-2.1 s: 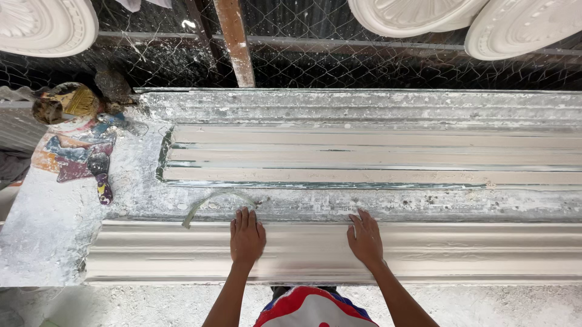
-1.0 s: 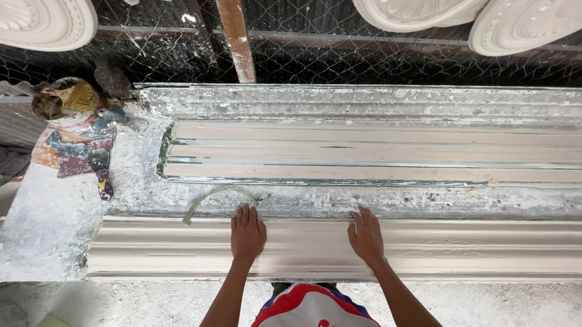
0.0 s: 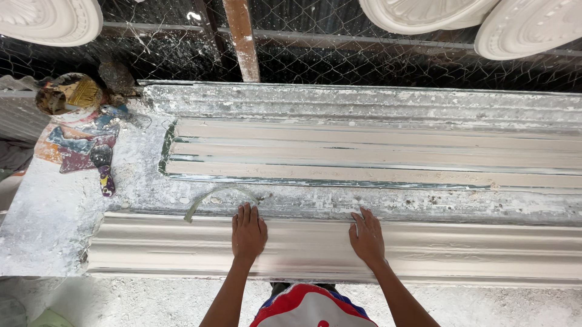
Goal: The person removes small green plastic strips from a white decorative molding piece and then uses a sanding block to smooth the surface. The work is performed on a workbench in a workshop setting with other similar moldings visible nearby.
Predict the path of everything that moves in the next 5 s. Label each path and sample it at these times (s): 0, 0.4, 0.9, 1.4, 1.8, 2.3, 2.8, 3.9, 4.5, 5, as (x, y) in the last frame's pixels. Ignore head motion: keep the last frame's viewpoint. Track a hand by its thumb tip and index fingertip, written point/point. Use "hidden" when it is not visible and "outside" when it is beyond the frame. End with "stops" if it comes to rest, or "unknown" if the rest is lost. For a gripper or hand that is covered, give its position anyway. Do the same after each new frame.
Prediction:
green plastic strip: (218, 188) (216, 191) (260, 223) (267, 258) (334, 270) (329, 245) (317, 226) (309, 217) (301, 223) (390, 218)
left hand: (261, 219)/(253, 207) (256, 211)/(251, 195) (298, 227)/(300, 222) (299, 225)/(298, 219) (332, 227)/(331, 223) (339, 223)/(335, 219) (318, 218)/(318, 215) (305, 210)/(307, 207) (299, 208)/(297, 207) (246, 196)/(249, 199)
right hand: (352, 225)/(355, 214) (353, 226)/(355, 215) (352, 225)/(354, 215) (352, 234)/(353, 218) (344, 235)/(338, 225) (340, 223)/(338, 218) (329, 215)/(324, 214) (311, 211)/(313, 215) (303, 210)/(309, 212) (406, 207)/(400, 210)

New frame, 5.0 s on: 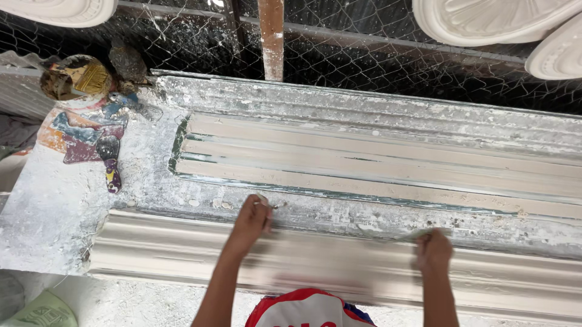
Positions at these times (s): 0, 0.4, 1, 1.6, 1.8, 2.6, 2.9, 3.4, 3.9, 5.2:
green plastic strip: (414, 238) (365, 239) (329, 234) (326, 238) (322, 238) (358, 217) (422, 225) (362, 216) (321, 219) (388, 220)
thin green plastic strip: (264, 202) (269, 192) (244, 196) stops
thin green plastic strip: hidden hidden hidden hidden hidden (310, 209) (268, 202) (236, 190) (223, 194) (223, 194)
left hand: (267, 203)/(269, 207) (273, 173)/(272, 170) (326, 219)/(326, 210) (327, 222)/(326, 218) (324, 223)/(322, 219) (307, 206)/(310, 208) (260, 187)/(264, 192) (246, 183)/(236, 168) (312, 213)/(314, 203) (260, 190)/(264, 194)
right hand: (429, 226)/(423, 229) (380, 214)/(374, 215) (334, 217)/(329, 216) (331, 221)/(333, 224) (329, 222)/(332, 226) (355, 218)/(351, 221) (435, 223)/(428, 220) (365, 213)/(360, 207) (326, 216)/(323, 215) (399, 200)/(402, 205)

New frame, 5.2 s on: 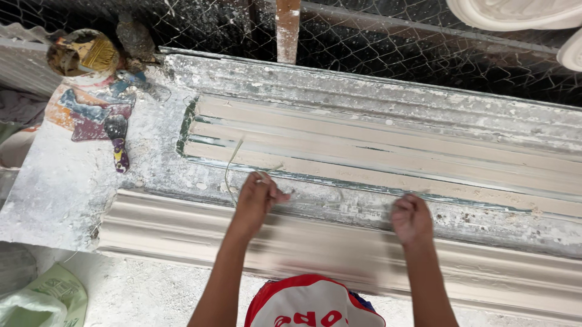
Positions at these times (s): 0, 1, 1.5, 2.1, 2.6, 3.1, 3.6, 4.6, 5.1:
green plastic strip: (397, 211) (354, 213) (340, 210) (338, 203) (327, 212) (360, 194) (353, 199) (358, 231) (379, 227)
thin green plastic strip: (273, 189) (248, 172) stops
left hand: (266, 179)/(271, 183) (335, 242)/(340, 232) (336, 218)/(341, 226) (329, 216)/(330, 210) (312, 211)/(316, 207) (339, 213)/(338, 213) (346, 233)/(347, 227) (353, 226)/(353, 229) (375, 225)/(375, 227)
right hand: (409, 191)/(412, 196) (366, 186)/(361, 189) (349, 195)/(335, 195) (341, 202)/(332, 207) (345, 213)/(336, 210) (346, 206)/(334, 204) (350, 212)/(344, 212) (364, 231)/(367, 228) (383, 229)/(387, 226)

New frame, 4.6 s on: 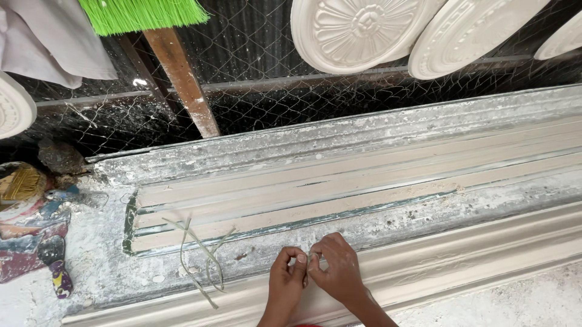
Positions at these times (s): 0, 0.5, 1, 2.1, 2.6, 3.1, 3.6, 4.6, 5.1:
green plastic strip: (308, 258) (326, 247) (340, 241) (291, 262) (240, 278) (225, 272) (185, 286) (184, 272) (196, 275)
left hand: (305, 256)/(306, 259) (319, 246)/(321, 249) (334, 246)/(335, 241) (295, 264)/(297, 266) (251, 283)/(254, 273) (227, 278)/(236, 277) (183, 276)/(180, 297) (194, 253)/(203, 249) (213, 292)/(219, 293)
right hand: (312, 256)/(314, 252) (327, 247)/(329, 243) (338, 243)/(337, 240) (298, 264)/(299, 260) (269, 271)/(269, 270) (240, 277)/(238, 266) (242, 264)/(247, 278) (227, 279)/(232, 281) (241, 256)/(245, 257)

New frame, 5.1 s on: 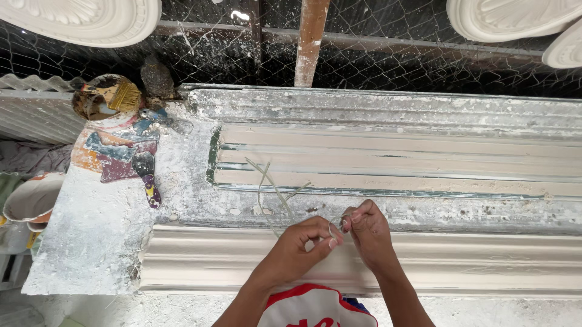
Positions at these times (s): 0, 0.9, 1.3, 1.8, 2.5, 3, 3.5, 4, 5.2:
green plastic strip: (335, 227) (328, 236) (318, 232) (326, 234) (322, 229) (323, 223) stops
thin green plastic strip: (283, 203) (283, 203) (283, 203) (283, 203) (283, 203) (282, 202) (308, 232) (315, 239) (377, 232)
thin green plastic strip: (276, 190) (276, 190) (276, 190) (276, 190) (276, 190) (277, 188) (292, 213) (326, 194) (322, 198)
left hand: (332, 244)/(335, 247) (324, 227)/(314, 234) (313, 221)/(314, 214) (317, 229)/(314, 230) (308, 226)/(306, 224) (294, 240)/(297, 237) (336, 267)/(338, 261) (315, 250)/(317, 250) (361, 239)/(362, 244)
right hand: (356, 217)/(356, 219) (341, 232)/(345, 234) (341, 234)/(347, 237) (343, 230)/(340, 233) (339, 209)/(337, 214) (358, 210)/(356, 205) (320, 226)/(304, 236) (335, 218)/(328, 225) (388, 229)/(384, 235)

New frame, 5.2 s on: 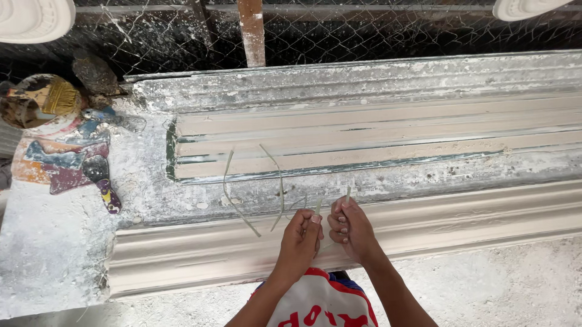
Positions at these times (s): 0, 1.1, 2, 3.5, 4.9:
thin green plastic strip: (333, 209) (428, 205) (434, 181) (438, 200) (405, 202)
left hand: (316, 219)/(319, 223) (398, 213)/(402, 195) (399, 196)/(395, 198) (402, 202)/(404, 202) (382, 201)/(384, 199)
right hand: (345, 204)/(340, 211) (397, 206)/(390, 213) (400, 188)/(380, 190) (406, 200)/(405, 200) (383, 196)/(378, 195)

